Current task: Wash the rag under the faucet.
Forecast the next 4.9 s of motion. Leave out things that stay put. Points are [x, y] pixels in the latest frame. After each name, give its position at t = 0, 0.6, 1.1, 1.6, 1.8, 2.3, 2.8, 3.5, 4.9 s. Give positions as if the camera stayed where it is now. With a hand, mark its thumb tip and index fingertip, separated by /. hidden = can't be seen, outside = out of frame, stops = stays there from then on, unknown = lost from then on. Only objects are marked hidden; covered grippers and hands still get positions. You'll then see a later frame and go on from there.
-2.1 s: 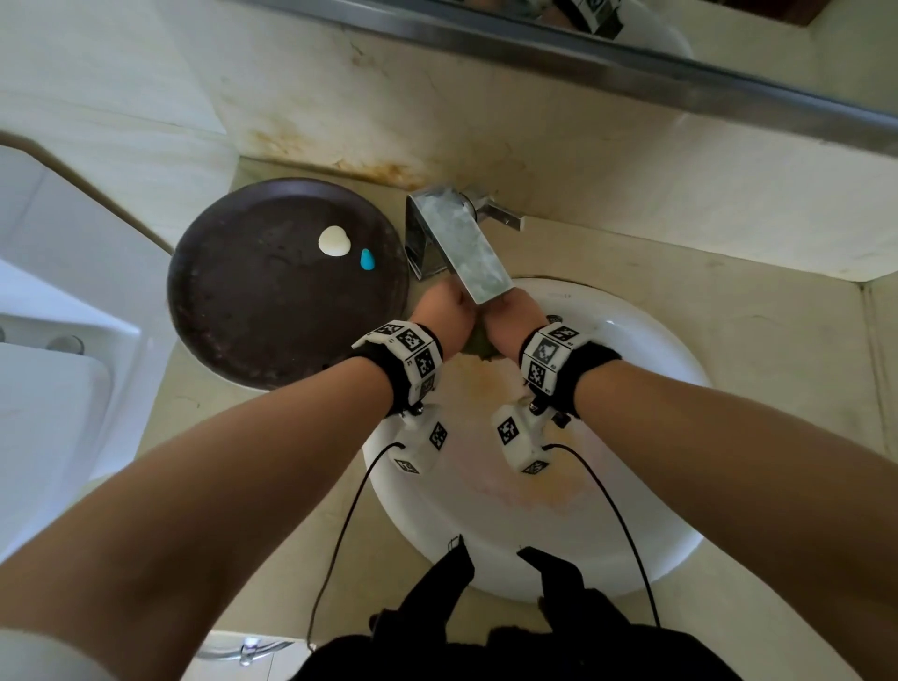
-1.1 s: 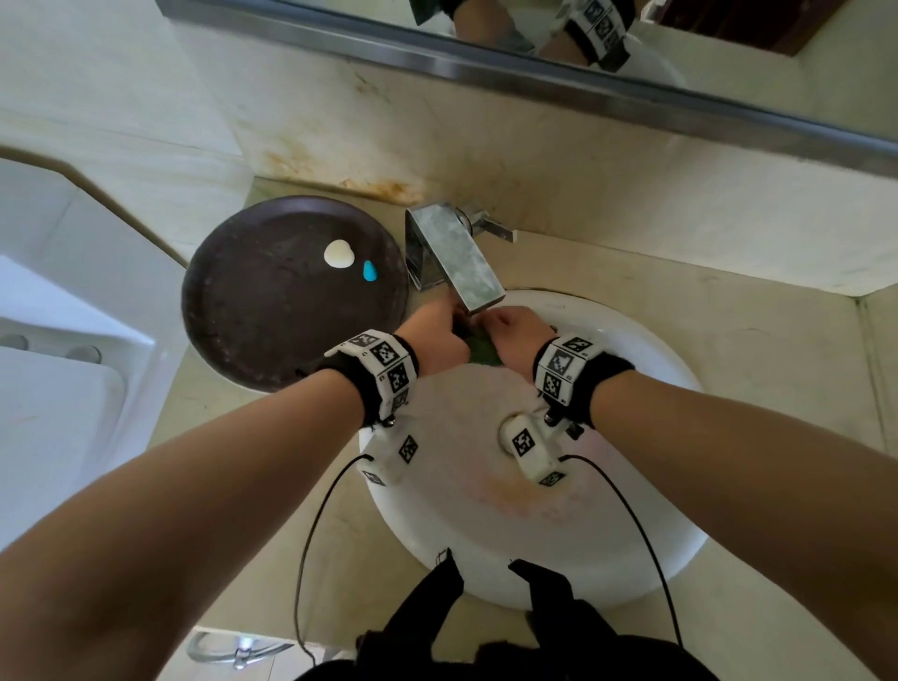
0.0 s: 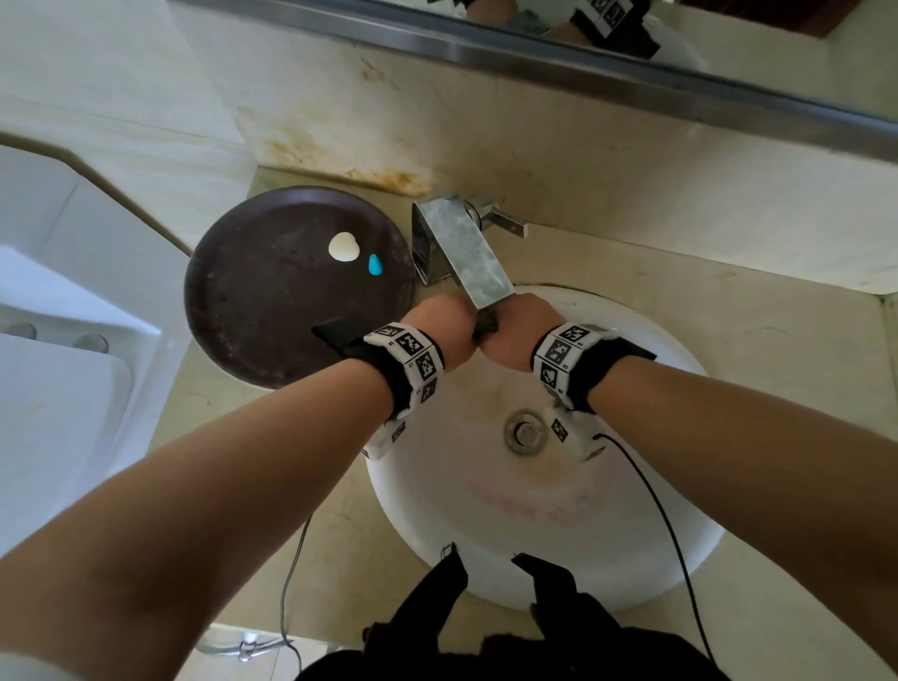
green rag: [485, 323] [483, 326] [494, 320] [500, 343] [492, 332] [495, 342] [478, 319] [502, 312] [490, 346]
left hand: [470, 324]/[474, 314] [481, 304]/[481, 289] [487, 328]/[496, 307] [480, 324]/[482, 290] [459, 329]/[467, 297] [483, 329]/[488, 287] [509, 337]/[495, 304] [515, 330]/[507, 338] [462, 330]/[451, 299]
right hand: [481, 323]/[492, 336] [479, 315]/[483, 322] [494, 342]/[491, 315] [507, 311]/[507, 329] [510, 291]/[513, 315] [487, 313]/[471, 294] [499, 338]/[475, 331] [530, 330]/[509, 337] [482, 298]/[473, 297]

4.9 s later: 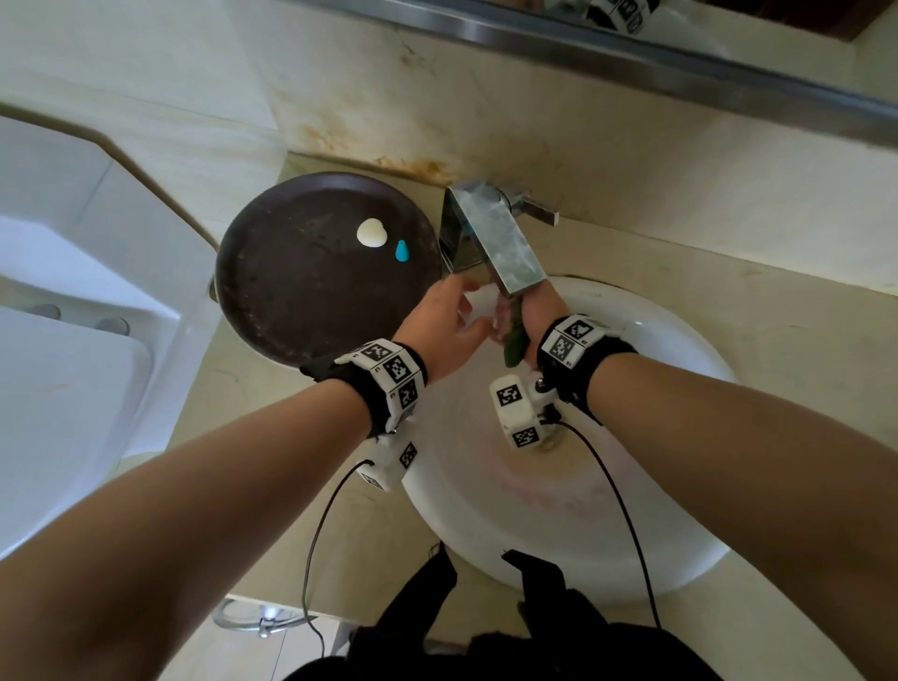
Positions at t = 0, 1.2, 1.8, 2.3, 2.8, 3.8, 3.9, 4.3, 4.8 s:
green rag: [515, 334] [518, 329] [519, 302] [523, 302] [522, 307] [514, 325] [514, 318] [516, 325] [518, 335]
left hand: [490, 316]/[479, 286] [524, 350]/[513, 302] [543, 322]/[548, 315] [534, 319]/[525, 321] [541, 318]/[524, 327] [507, 342]/[492, 279] [508, 341]/[492, 279] [515, 335]/[489, 269] [530, 349]/[517, 279]
right hand: [509, 287]/[501, 284] [523, 303]/[511, 294] [531, 301]/[532, 290] [562, 319]/[544, 320] [544, 297]/[527, 309] [507, 287]/[500, 281] [498, 259]/[483, 283] [507, 291]/[506, 291] [524, 293]/[508, 300]

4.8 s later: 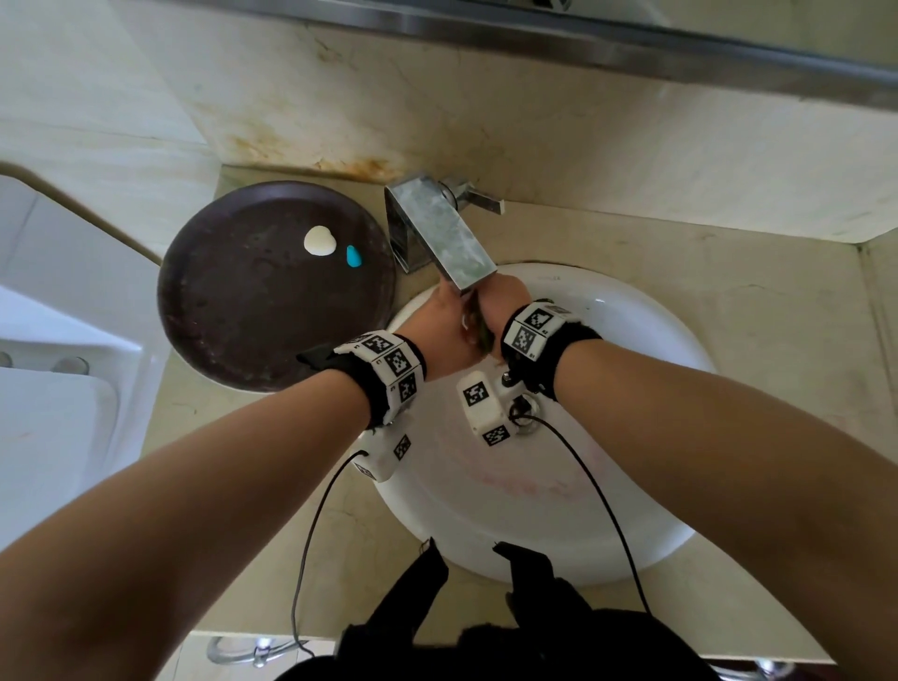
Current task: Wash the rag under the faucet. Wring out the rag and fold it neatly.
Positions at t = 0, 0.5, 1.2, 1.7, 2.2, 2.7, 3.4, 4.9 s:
green rag: [480, 329] [479, 293] [471, 296] [468, 299] [511, 349] [580, 389] [597, 320] [585, 311]
left hand: [493, 342]/[472, 272] [491, 311]/[489, 293] [474, 312]/[490, 305] [461, 312]/[467, 314] [516, 363]/[515, 328] [539, 371]/[555, 364] [506, 286]/[516, 271] [540, 328]/[551, 309]
right hand: [481, 286]/[466, 295] [490, 261]/[478, 291] [488, 241]/[484, 208] [496, 249]/[483, 194] [496, 319]/[510, 299] [621, 373]/[597, 360] [699, 285]/[673, 317] [656, 335]/[632, 320]

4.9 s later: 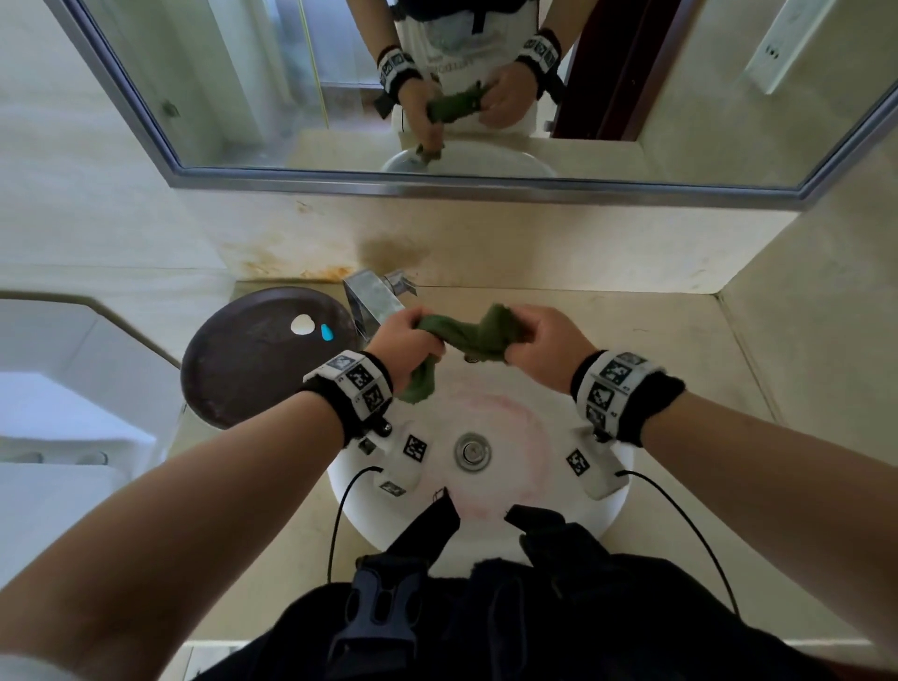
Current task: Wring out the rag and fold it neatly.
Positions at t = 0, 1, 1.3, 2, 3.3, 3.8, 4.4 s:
green rag: [463, 336] [474, 375] [460, 388] [459, 397] [463, 370] [470, 371] [463, 374]
left hand: [439, 352]/[445, 338] [444, 377]/[476, 328] [444, 380]/[468, 353] [445, 392]/[442, 403] [450, 363]/[446, 376] [481, 387]/[461, 391] [475, 378]/[454, 386]
right hand: [507, 344]/[491, 337] [451, 384]/[457, 395] [458, 420]/[469, 405] [477, 395]/[478, 407] [461, 337]/[486, 381] [470, 355]/[487, 379] [459, 350]/[488, 380]

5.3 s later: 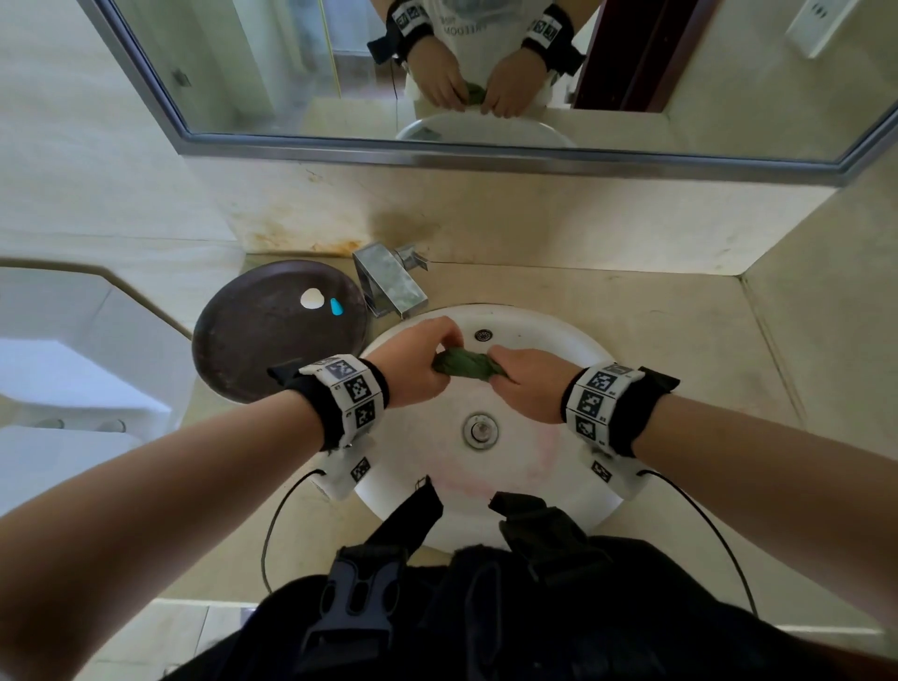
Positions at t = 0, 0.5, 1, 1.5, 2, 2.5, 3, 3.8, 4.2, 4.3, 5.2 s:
green rag: [467, 365] [468, 357] [460, 373] [477, 351] [490, 385] [434, 374] [400, 361] [427, 360] [427, 334] [428, 331] [448, 315]
left hand: [450, 373]/[461, 351] [446, 379]/[466, 346] [472, 378]/[451, 376] [485, 354]/[471, 315] [448, 325]/[451, 320] [416, 331]/[399, 292] [353, 331]/[355, 291] [395, 330]/[393, 331] [383, 290]/[389, 273] [381, 282]/[387, 267] [377, 268]/[380, 277]
right hand: [488, 371]/[496, 380] [495, 344]/[490, 352] [513, 353]/[501, 346] [482, 342]/[490, 365] [476, 350]/[493, 360] [462, 350]/[468, 358] [429, 330]/[441, 333] [439, 322]/[452, 309] [471, 325]/[490, 314] [451, 334]/[481, 335] [499, 319]/[513, 315]

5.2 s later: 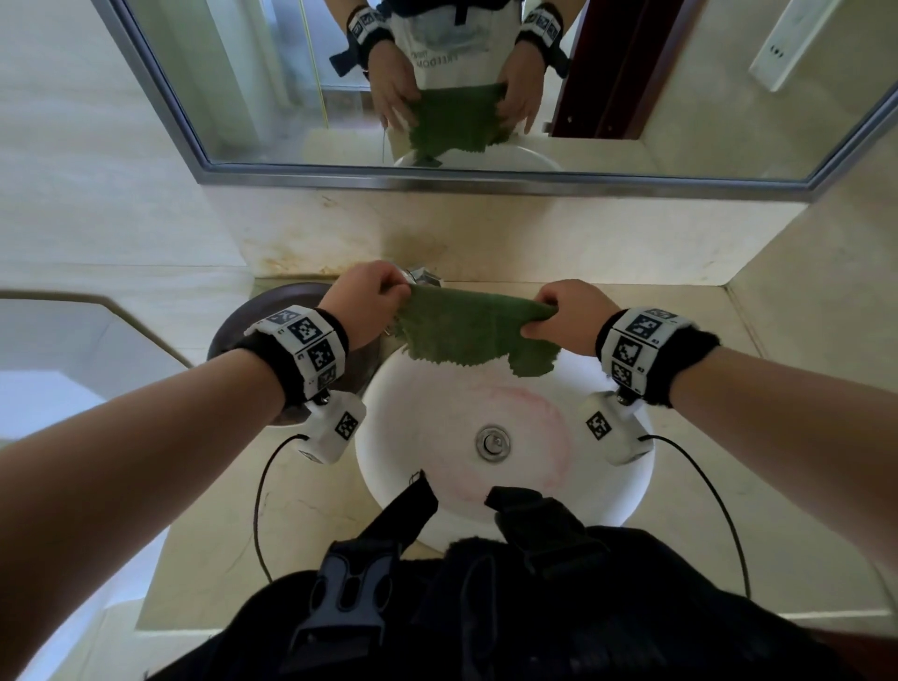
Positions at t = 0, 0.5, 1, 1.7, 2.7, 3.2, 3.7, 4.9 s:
green rag: [471, 327] [480, 324] [464, 323] [452, 353] [460, 332] [467, 322] [476, 324] [382, 329]
left hand: [403, 285]/[405, 293] [419, 312]/[425, 298] [376, 316]/[392, 306] [456, 345]/[462, 330] [444, 315]/[441, 256] [436, 303]/[438, 267] [432, 300]/[431, 293] [351, 345]/[361, 339]
right hand: [520, 329]/[533, 325] [520, 334]/[528, 322] [517, 321]/[532, 316] [488, 299]/[502, 294] [481, 308]/[498, 301] [501, 301]/[504, 270] [495, 317]/[498, 308] [403, 312]/[395, 303]

